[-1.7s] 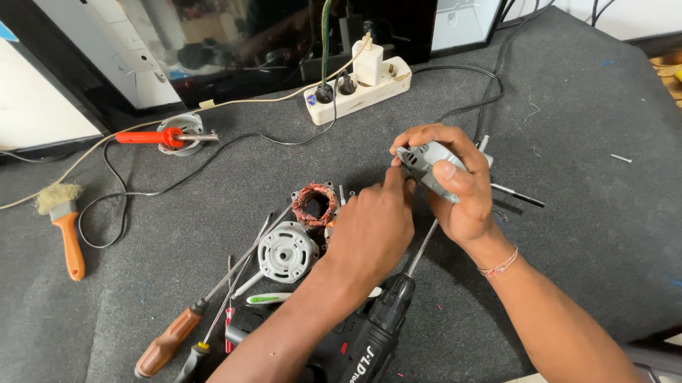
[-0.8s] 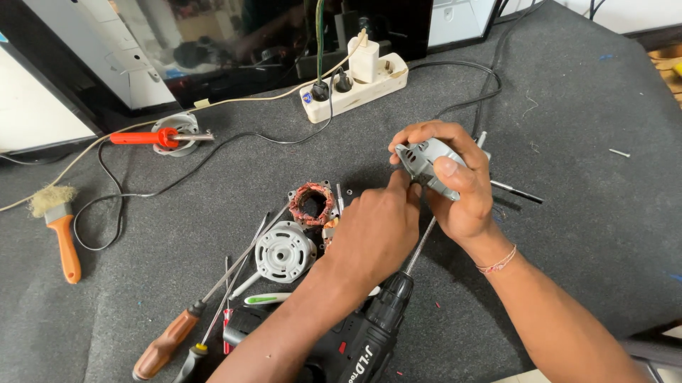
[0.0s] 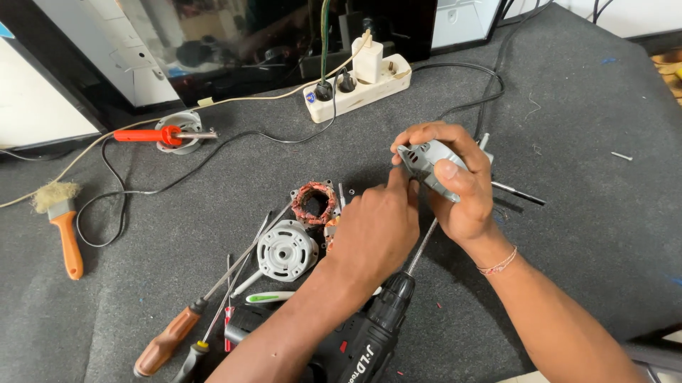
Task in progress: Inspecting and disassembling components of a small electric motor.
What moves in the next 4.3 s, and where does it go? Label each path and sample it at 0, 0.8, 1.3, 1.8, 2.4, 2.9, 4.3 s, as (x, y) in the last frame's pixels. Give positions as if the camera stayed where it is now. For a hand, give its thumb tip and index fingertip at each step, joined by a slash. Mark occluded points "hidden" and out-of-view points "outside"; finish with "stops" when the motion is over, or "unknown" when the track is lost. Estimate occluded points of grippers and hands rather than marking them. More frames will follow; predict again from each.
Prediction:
left hand: (413, 194)/(404, 192) (411, 191)/(400, 187) (412, 193)/(397, 183) (409, 195)/(391, 178) (411, 195)/(396, 186) (410, 193)/(392, 178) (414, 193)/(407, 193)

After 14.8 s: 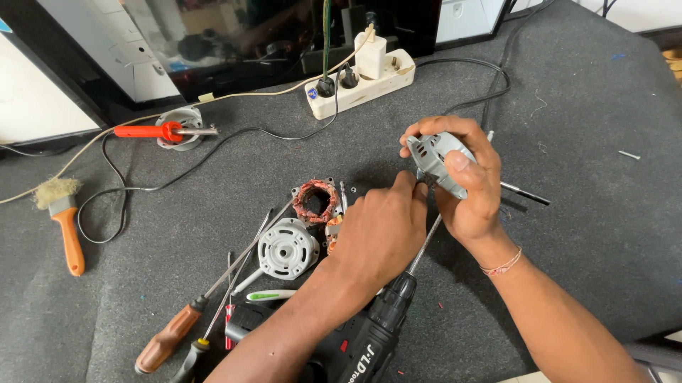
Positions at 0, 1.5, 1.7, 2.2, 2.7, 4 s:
silver motor end cap: (440, 163) (441, 163) (441, 163) (448, 161) (461, 144) (423, 174)
dark flat metal file: (421, 178) (421, 179) (420, 178) (421, 171) (426, 171) (395, 165)
left hand: (417, 192)/(408, 199) (417, 192)/(407, 201) (417, 193)/(407, 201) (416, 187)/(407, 200) (416, 185)/(404, 188) (411, 184)/(372, 174)
right hand: (454, 159)/(424, 132) (454, 157)/(426, 131) (454, 158)/(426, 130) (475, 150)/(437, 123) (505, 112)/(459, 103) (443, 154)/(397, 140)

